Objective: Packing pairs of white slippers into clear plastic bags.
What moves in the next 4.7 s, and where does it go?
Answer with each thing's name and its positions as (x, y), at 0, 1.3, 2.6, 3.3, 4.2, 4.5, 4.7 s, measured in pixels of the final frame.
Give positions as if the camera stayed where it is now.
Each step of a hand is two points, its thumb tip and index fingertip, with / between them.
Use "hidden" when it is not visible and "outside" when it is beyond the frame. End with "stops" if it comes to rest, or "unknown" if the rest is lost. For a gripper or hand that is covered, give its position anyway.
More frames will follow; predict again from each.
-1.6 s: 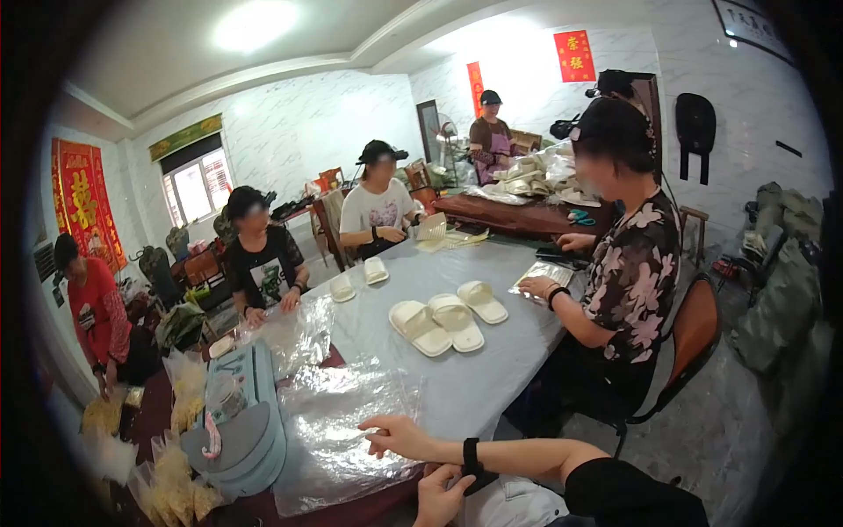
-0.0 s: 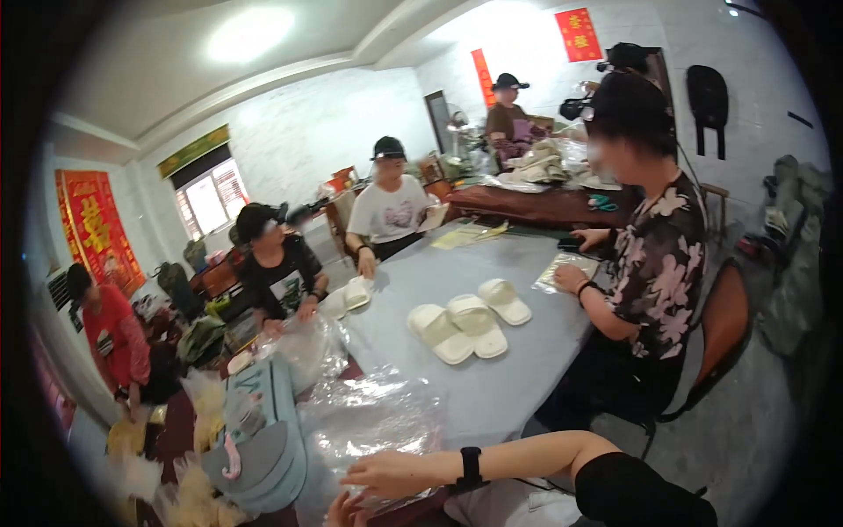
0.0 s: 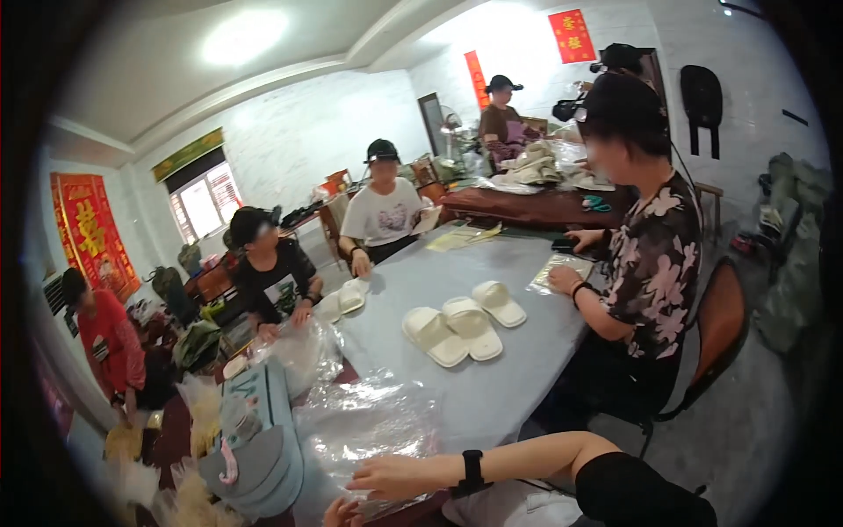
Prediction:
left hand: (356, 515)/(348, 498) outside/(375, 504) (417, 516)/(382, 492) (434, 493)/(416, 478) (407, 503)/(401, 489) stops
right hand: (370, 494)/(334, 478) (484, 439)/(469, 420) (473, 424)/(461, 404) (435, 410)/(437, 415) (426, 359)/(432, 338) (434, 365)/(440, 344) (445, 373)/(446, 352)

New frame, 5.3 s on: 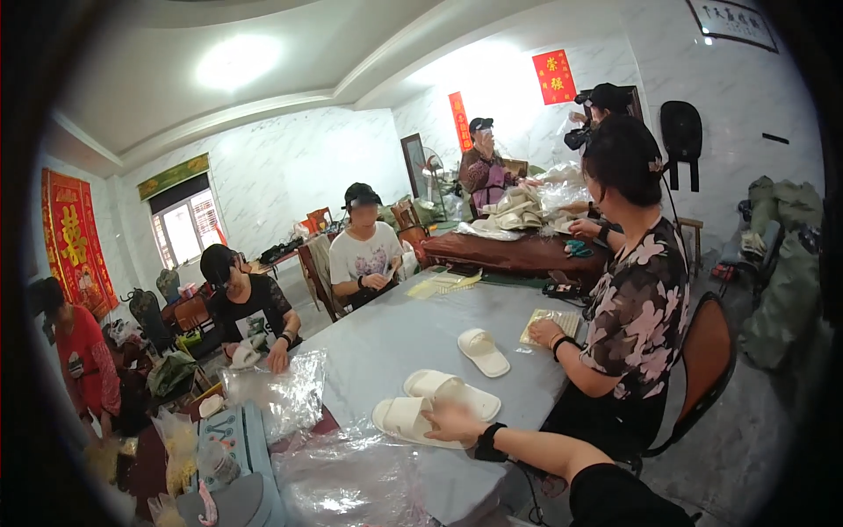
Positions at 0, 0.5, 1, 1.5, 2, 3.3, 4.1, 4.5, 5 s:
pair of white slippers: (435, 408) (443, 407) (457, 422) (459, 417) (459, 417) (455, 420) (476, 426) (486, 430) (456, 435)
clear plastic bag: (349, 481) (349, 481) (349, 481) (349, 481) (349, 481) (349, 481) (349, 495) (347, 498) (338, 496)
left hand: outside outside/(400, 525) outside outside/(395, 526) outside/(385, 516) outside/(381, 526) outside outside outside/(394, 524)
right hand: (428, 437)/(424, 414) (440, 425)/(438, 406) (446, 437)/(446, 422) (445, 441)/(443, 422) (442, 437)/(434, 416) (437, 424)/(435, 419) (475, 423)/(475, 424) (497, 427)/(495, 427) (486, 438)/(470, 430)

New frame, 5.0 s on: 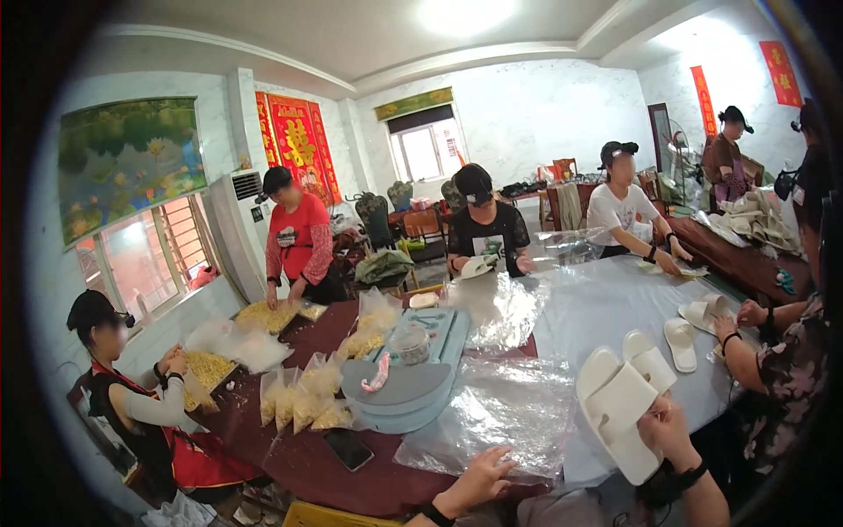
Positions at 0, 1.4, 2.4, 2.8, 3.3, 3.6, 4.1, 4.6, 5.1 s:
pair of white slippers: (627, 402) (577, 470) (520, 437) (509, 428) (530, 437) (536, 429) (523, 428) (507, 431) (505, 428)
clear plastic bag: (494, 416) (489, 428) (500, 418) (505, 416) (498, 422) (487, 423) (482, 430) (465, 439) (477, 427)
left hand: (507, 479)/(519, 462) (516, 469)/(522, 439) (502, 473)/(521, 441) (501, 471)/(520, 437) (516, 484)/(543, 453) (522, 485)/(543, 453) (526, 483)/(536, 446) (495, 483)/(503, 445) (492, 498)/(499, 460)
right hand: (644, 419)/(637, 406) (594, 471)/(583, 462) (520, 438)/(522, 434) (510, 434)/(506, 420) (532, 451)/(529, 431) (544, 439)/(539, 434) (541, 430)/(543, 423) (521, 436)/(521, 428) (510, 445)/(513, 434)

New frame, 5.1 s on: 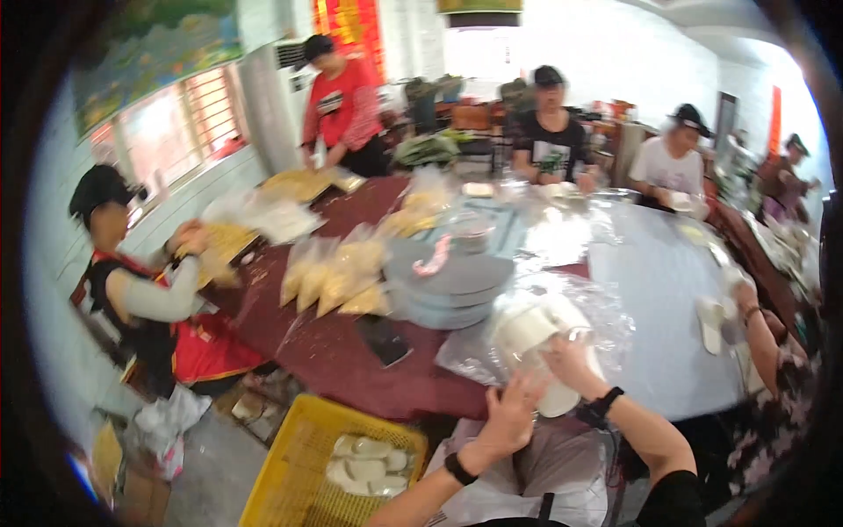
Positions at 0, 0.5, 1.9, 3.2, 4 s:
pair of white slippers: (547, 343) (551, 355) (564, 340) (574, 349) (574, 349)
clear plastic bag: (543, 336) (551, 339) (565, 338) (571, 344) (569, 343)
left hand: (527, 418)/(548, 377) (567, 397)/(602, 363) (527, 402)/(557, 376) (506, 406)/(525, 387) (509, 396)/(526, 390)
right hand: (544, 363)/(549, 351) (550, 378)/(552, 353) (546, 347)/(553, 333) (606, 414)/(612, 386) (602, 403)/(603, 382)

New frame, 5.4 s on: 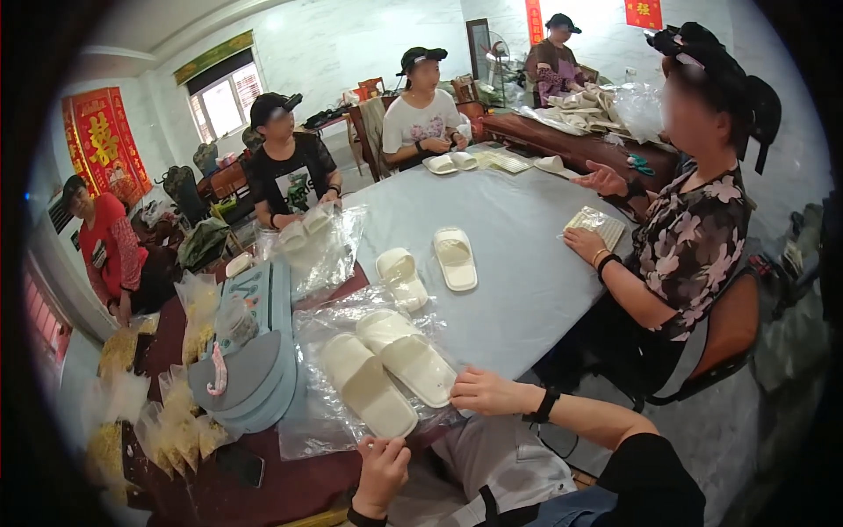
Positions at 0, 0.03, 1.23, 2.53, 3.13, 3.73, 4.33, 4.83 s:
left hand: (402, 461)/(405, 452) (403, 461)/(406, 454) (385, 451)/(389, 445) (380, 449)/(384, 448) (369, 448)/(373, 445) (377, 440)/(374, 439) (370, 439)/(356, 425) (369, 437)/(348, 421)
right hand: (465, 407)/(458, 403) (465, 407)/(458, 403) (462, 397)/(457, 390) (465, 400)/(462, 391) (468, 392)/(468, 390) (464, 379)/(471, 369) (462, 380)/(464, 363) (459, 376)/(461, 369)

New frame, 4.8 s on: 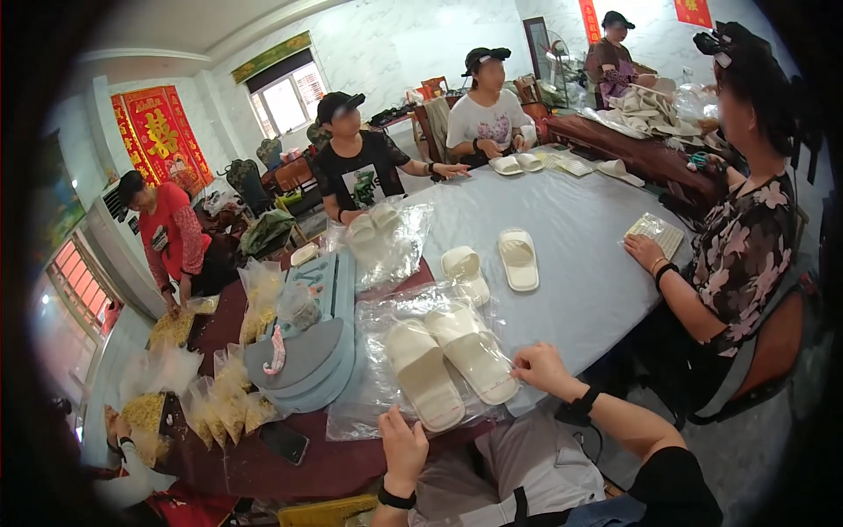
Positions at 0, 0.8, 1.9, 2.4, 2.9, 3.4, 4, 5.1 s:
left hand: (418, 425)/(400, 408) (404, 405)/(407, 399) (451, 444)/(443, 414) (444, 449)/(449, 418) (449, 438)/(445, 426) (441, 428)/(436, 427) (436, 478)/(429, 439) (439, 456)/(441, 445)
right hand: (514, 374)/(517, 368) (507, 357)/(507, 365) (521, 410)/(502, 385) (523, 403)/(498, 378) (518, 407)/(502, 381) (514, 394)/(501, 380) (557, 386)/(530, 364) (532, 394)/(525, 389)

